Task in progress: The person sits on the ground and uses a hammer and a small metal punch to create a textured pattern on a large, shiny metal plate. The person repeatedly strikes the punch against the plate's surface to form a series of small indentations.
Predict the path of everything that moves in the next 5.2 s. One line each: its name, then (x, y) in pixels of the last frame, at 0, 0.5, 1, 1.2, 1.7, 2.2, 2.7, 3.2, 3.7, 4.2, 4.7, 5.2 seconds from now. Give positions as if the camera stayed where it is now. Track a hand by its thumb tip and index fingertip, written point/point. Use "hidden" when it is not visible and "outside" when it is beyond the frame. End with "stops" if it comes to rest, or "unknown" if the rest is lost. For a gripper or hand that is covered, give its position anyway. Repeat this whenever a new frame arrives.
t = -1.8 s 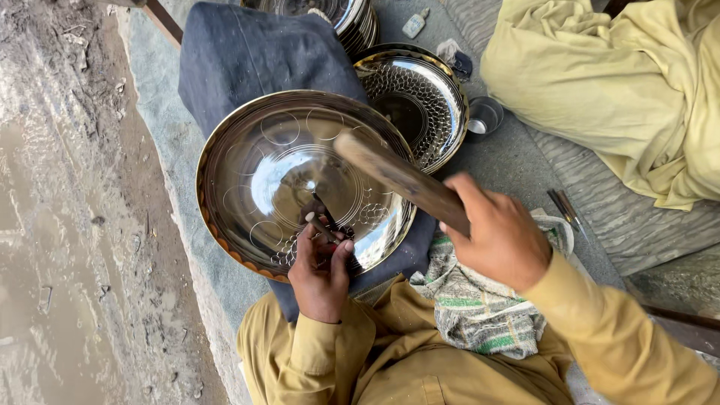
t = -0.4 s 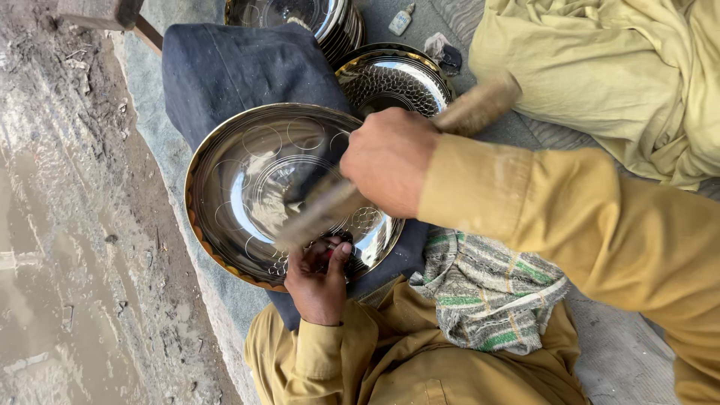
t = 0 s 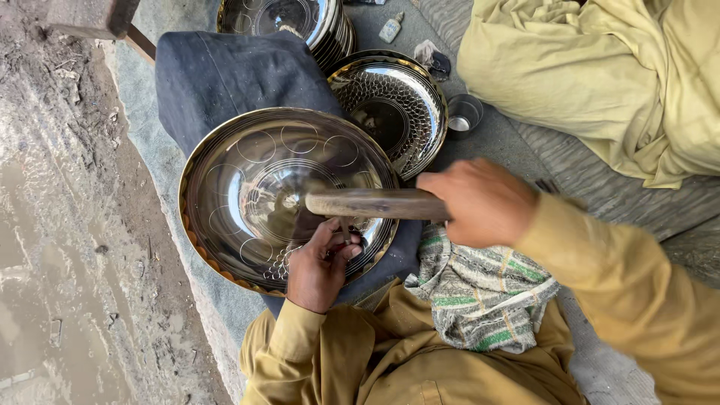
wooden mallet stick: (416, 205) (441, 251) (375, 153) (376, 161) (449, 241) (442, 269) (472, 260) (471, 224) (423, 185) (456, 222) (473, 252) (450, 251)
small metal punch: (344, 230) (375, 238) (325, 226) (340, 234) (383, 238) (394, 267) (401, 263) (337, 228) (336, 235) (379, 224) (398, 250) (387, 241)
left hand: (354, 248)/(344, 218) (366, 250)/(372, 227) (352, 244)/(326, 222) (356, 244)/(338, 218) (375, 258)/(382, 229) (382, 277)/(404, 254) (377, 270)/(405, 257) (356, 248)/(338, 216) (355, 241)/(331, 221) (377, 251)/(377, 219) (383, 265)/(401, 239) (373, 255)/(391, 231)
right hand: (451, 216)/(431, 195) (460, 290)/(471, 260) (423, 165)/(401, 140) (428, 173)/(403, 150) (478, 279)/(480, 247) (465, 300)/(471, 271) (469, 289)/(486, 277) (469, 272)/(488, 243) (463, 191)/(437, 175) (496, 264)/(494, 233) (480, 290)/(495, 268) (481, 295)/(484, 264)

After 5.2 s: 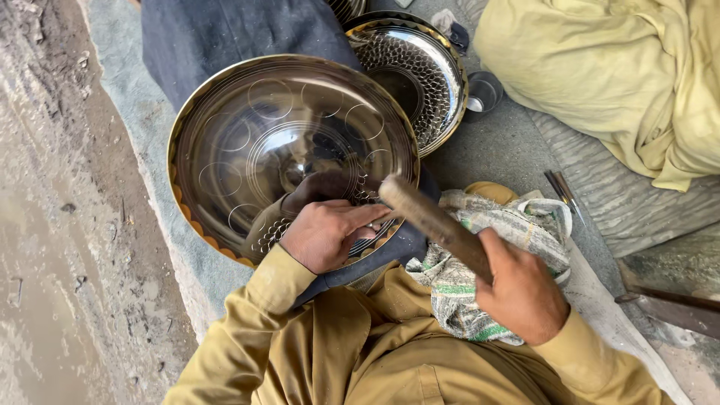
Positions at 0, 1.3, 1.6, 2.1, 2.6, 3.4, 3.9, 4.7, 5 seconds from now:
wooden mallet stick: (444, 231) (451, 211) (465, 217) (454, 225) (440, 182) (430, 169) (460, 213) (410, 170) (412, 135)
small metal punch: (382, 217) (376, 207) (391, 211) (396, 214) (320, 198) (341, 198) (384, 191) (341, 193) (307, 199)
left hand: (367, 231)/(387, 206) (373, 223)/(379, 194) (376, 230)/(396, 201) (377, 230)/(396, 204) (341, 216)/(330, 187) (351, 205)/(338, 179) (369, 213)/(382, 188) (348, 205)/(340, 179) (332, 204)/(316, 194)
right hand: (473, 275)/(478, 244) (487, 248)/(486, 217) (475, 258)/(487, 239) (473, 264)/(479, 239) (472, 223)/(479, 182) (494, 169)/(466, 147) (485, 250)/(493, 222) (481, 199)/(466, 170) (467, 179)/(463, 127)

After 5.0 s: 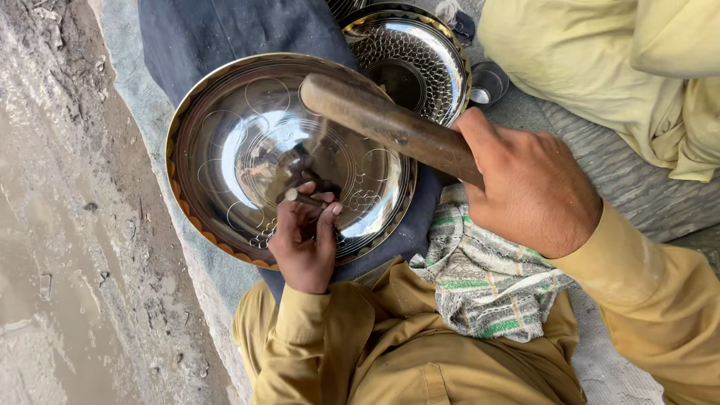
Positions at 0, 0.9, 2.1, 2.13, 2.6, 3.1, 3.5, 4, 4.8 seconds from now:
wooden mallet stick: (411, 135) (424, 185) (383, 159) (405, 175) (432, 158) (432, 171) (430, 156) (375, 140) (442, 187)
small metal punch: (306, 200) (346, 198) (321, 197) (324, 202) (340, 191) (307, 197) (315, 199) (250, 229) (359, 203)
left hand: (332, 205)/(315, 196) (357, 209)/(352, 190) (339, 207)/(326, 197) (338, 207)/(325, 201) (351, 206)/(345, 178) (336, 202)/(319, 184) (330, 202)/(314, 195) (284, 226)/(255, 209) (360, 228)/(370, 190)
right hand: (468, 180)/(464, 126) (488, 214)/(477, 185) (459, 179)/(449, 158) (463, 181)/(448, 159) (499, 198)/(486, 163) (469, 214)/(475, 178) (445, 154)/(430, 139) (438, 178)/(425, 130) (464, 236)/(476, 190)

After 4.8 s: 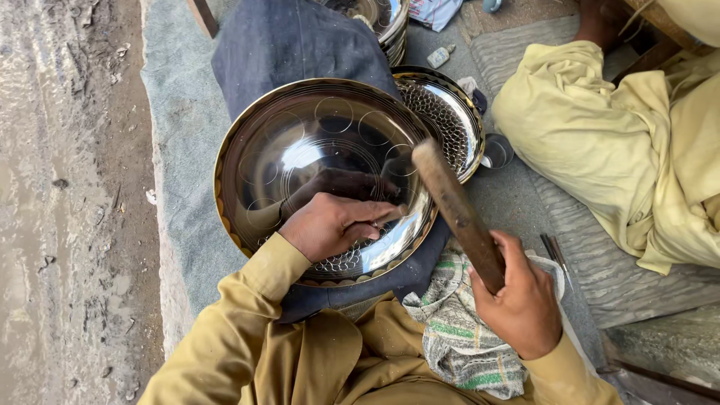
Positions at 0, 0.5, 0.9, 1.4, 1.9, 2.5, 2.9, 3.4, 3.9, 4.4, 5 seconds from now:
wooden mallet stick: (461, 219) (454, 229) (442, 199) (420, 169) (459, 210) (445, 213) (447, 170) (459, 229) (463, 261) (491, 224) (449, 197)
small metal punch: (388, 216) (396, 211) (351, 212) (352, 203) (383, 208) (382, 211) (363, 205) (393, 216) (422, 254) (397, 215) (364, 213)
left hand: (383, 238)/(402, 206) (383, 227)/(398, 203) (362, 220)/(352, 204) (364, 216)/(351, 186) (379, 223)/(388, 199) (382, 227)/(384, 205) (375, 224)/(365, 200) (394, 235)/(402, 201) (394, 250)/(424, 245) (390, 236)/(402, 202) (375, 226)/(368, 204)
right hand: (472, 267)/(491, 228) (480, 277)/(484, 236) (483, 227)/(470, 190) (473, 188)/(457, 143) (510, 257)/(509, 218) (501, 256)/(499, 226) (509, 210)/(500, 174) (516, 273)/(508, 238) (449, 299)/(470, 290) (483, 276)/(505, 251) (504, 216)/(479, 186)

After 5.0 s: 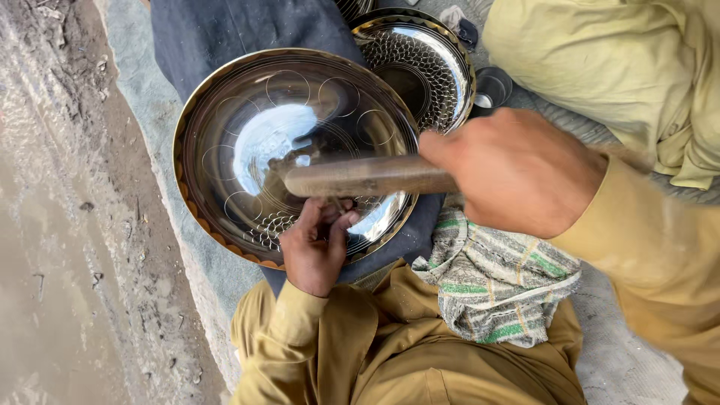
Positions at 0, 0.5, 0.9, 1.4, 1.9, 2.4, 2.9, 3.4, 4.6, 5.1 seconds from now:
wooden mallet stick: (411, 174) (405, 152) (441, 197) (449, 240) (435, 204) (400, 168) (450, 168) (458, 243) (448, 254) (401, 152)
small metal punch: (335, 206) (342, 198) (372, 206) (404, 238) (365, 209) (342, 206) (361, 205) (394, 229) (383, 236) (342, 208)
left hand: (350, 217)/(337, 195) (357, 219)/(344, 190) (372, 230)/(373, 195) (379, 250)/(409, 233) (366, 229)/(363, 198) (356, 228)/(343, 195) (367, 230)/(360, 194) (380, 250)/(400, 221) (367, 254)/(394, 228) (349, 236)/(340, 202)
right hand: (475, 182)/(440, 155) (476, 172)/(450, 135) (507, 237)/(491, 196) (451, 279)/(468, 262) (477, 239)/(471, 210) (468, 191)/(446, 159) (507, 216)/(491, 179) (478, 286)/(484, 253) (469, 296)/(474, 265) (456, 199)/(435, 161)

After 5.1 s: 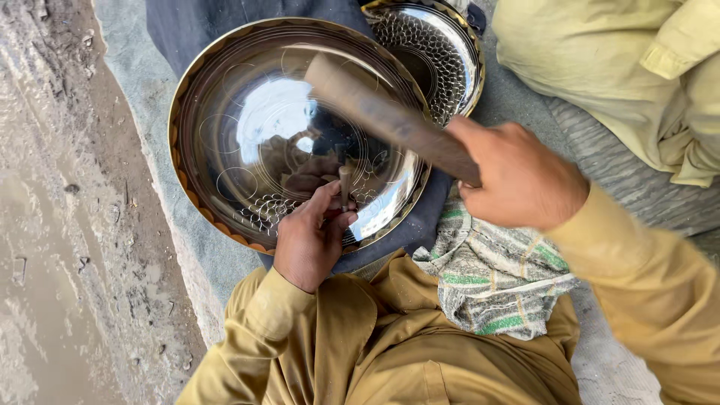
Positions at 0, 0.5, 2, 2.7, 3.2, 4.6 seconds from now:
wooden mallet stick: (411, 129) (427, 152) (379, 144) (370, 126) (354, 171) hidden
small metal punch: (344, 187) (377, 194) (311, 200) (288, 213) (250, 231) (237, 251)
large shiny metal plate: (300, 137) (300, 137) (300, 137) (300, 137) (300, 137) (299, 169)
left hand: (350, 216)/(342, 180) (370, 225)/(374, 185) (333, 223)/(313, 190) (321, 214)/(295, 210) (297, 236)/(264, 225) (271, 265)/(238, 238)
right hand: (464, 181)/(445, 140) (478, 197)/(470, 160) (430, 181)/(423, 144) (353, 144)/(338, 132) (414, 163)/(384, 152) (397, 143)/(408, 105)

